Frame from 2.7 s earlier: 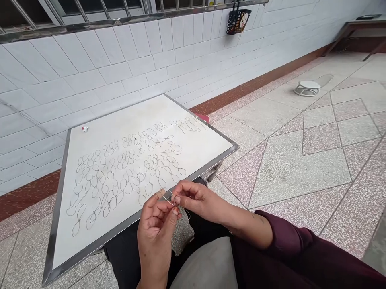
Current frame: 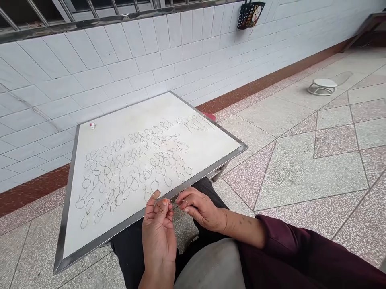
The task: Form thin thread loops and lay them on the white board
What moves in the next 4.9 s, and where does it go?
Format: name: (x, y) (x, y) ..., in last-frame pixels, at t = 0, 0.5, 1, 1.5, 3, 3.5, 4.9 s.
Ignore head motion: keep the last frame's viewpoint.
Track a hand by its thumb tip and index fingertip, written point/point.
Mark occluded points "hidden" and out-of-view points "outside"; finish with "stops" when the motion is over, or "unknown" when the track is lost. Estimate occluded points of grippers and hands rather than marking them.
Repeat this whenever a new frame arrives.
thin pale thread: (173, 202) (168, 201) (167, 210) (170, 212) (169, 210) (169, 210) (171, 202)
left hand: (168, 199)/(158, 192) (156, 199)/(141, 191) (152, 202)/(137, 192) (154, 204)/(138, 194) (162, 203)/(146, 193) (153, 205)/(136, 196) (174, 203)/(161, 191)
right hand: (186, 211)/(181, 212) (183, 211)/(177, 210) (184, 219)/(180, 219) (191, 222)/(188, 224) (177, 215)/(175, 214) (185, 215)/(182, 216) (176, 210)/(176, 206)

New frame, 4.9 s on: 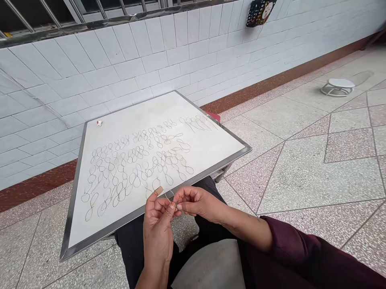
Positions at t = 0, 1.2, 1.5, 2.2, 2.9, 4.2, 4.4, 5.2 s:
left hand: (173, 201)/(161, 189) (171, 197)/(163, 189) (171, 197)/(163, 187) (175, 202)/(165, 189) (181, 205)/(165, 188) (175, 206)/(164, 193) (175, 207)/(164, 193) (169, 204)/(161, 191)
right hand: (175, 208)/(175, 204) (177, 206)/(180, 204) (178, 203)/(181, 201) (178, 201)/(181, 200) (178, 201)/(182, 200) (180, 205)/(182, 203) (179, 206)/(182, 202) (176, 206)/(178, 205)

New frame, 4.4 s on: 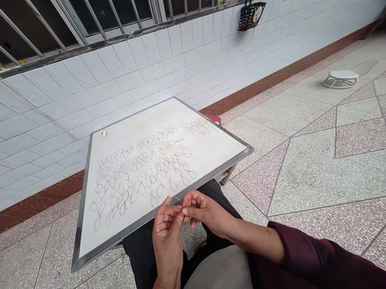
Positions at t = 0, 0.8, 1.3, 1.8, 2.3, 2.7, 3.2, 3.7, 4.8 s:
thin pale thread: (179, 203) (175, 206) (174, 205) (171, 211) (166, 216) (165, 223) (164, 219) (171, 212) (172, 210)
left hand: (179, 213)/(168, 199) (173, 210)/(165, 198) (173, 210)/(164, 198) (165, 208)/(153, 199) (158, 212)/(146, 205) (147, 216)/(135, 210) (146, 216)/(129, 208) (171, 212)/(156, 201) (172, 213)/(163, 204)
right hand: (182, 211)/(186, 208) (180, 212)/(182, 211) (178, 210)/(181, 212) (177, 218)/(173, 216) (176, 229)/(170, 220) (181, 232)/(184, 237) (182, 216)/(181, 217) (169, 211)/(173, 213) (174, 214)/(175, 209)

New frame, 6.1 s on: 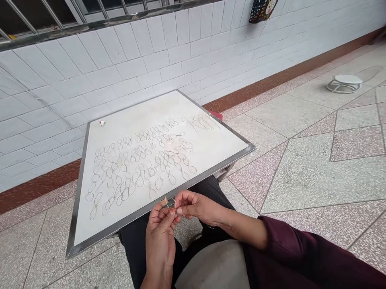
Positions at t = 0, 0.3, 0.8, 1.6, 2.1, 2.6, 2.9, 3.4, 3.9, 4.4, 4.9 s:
thin pale thread: (173, 203) (172, 201) (175, 204) (174, 203) (174, 204) (177, 201) (177, 203) (169, 204) (171, 200) (170, 201) (165, 200)
left hand: (174, 209)/(167, 202) (174, 208)/(164, 201) (178, 210)/(166, 198) (174, 208)/(167, 199) (177, 208)/(168, 198) (177, 209)/(174, 198) (180, 208)/(172, 199) (162, 202)/(151, 197) (168, 203)/(159, 195) stops
right hand: (176, 213)/(178, 208) (176, 212)/(178, 208) (177, 203)/(177, 200) (178, 202)/(175, 198) (178, 201)/(174, 197) (179, 197)/(176, 195) (177, 196)/(173, 193) (178, 206)/(173, 207) (184, 203)/(177, 201) stops

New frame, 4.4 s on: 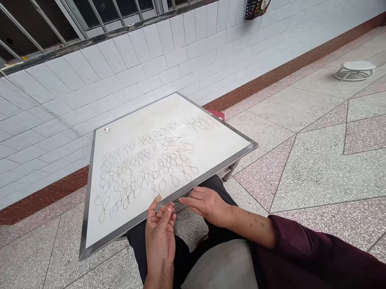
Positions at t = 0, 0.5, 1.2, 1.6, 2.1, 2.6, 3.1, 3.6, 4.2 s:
thin pale thread: (173, 202) (168, 201) (174, 203) (179, 200) (177, 196) (178, 198) (175, 202) (177, 204) (183, 195)
left hand: (171, 206)/(159, 197) (171, 205)/(160, 197) (175, 205)/(165, 195) (180, 203)/(169, 193) (178, 200)/(166, 194) (179, 199)/(168, 193) (174, 199)/(162, 194) (164, 196)/(156, 192) (168, 187)/(161, 185)
right hand: (188, 204)/(179, 203) (187, 203)/(181, 201) (183, 211)/(185, 220) (185, 211)/(184, 212) (180, 210)/(182, 210) (184, 211)/(181, 211) (185, 212)/(187, 216) (191, 213)/(193, 217) (197, 204)/(192, 204)

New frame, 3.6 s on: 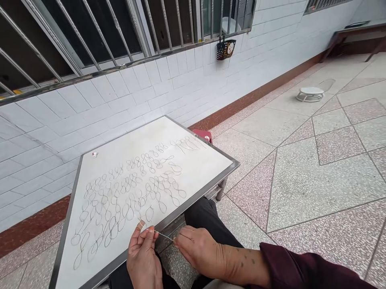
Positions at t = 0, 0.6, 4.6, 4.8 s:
thin pale thread: (164, 236) (170, 225) hidden (149, 212)
left hand: (150, 228)/(142, 224) (155, 217)/(147, 215) (131, 223)/(130, 218) (137, 218)/(136, 210)
right hand: (178, 246)/(180, 251) (184, 234)/(180, 235) (156, 187)/(156, 188) (156, 206)/(155, 208)

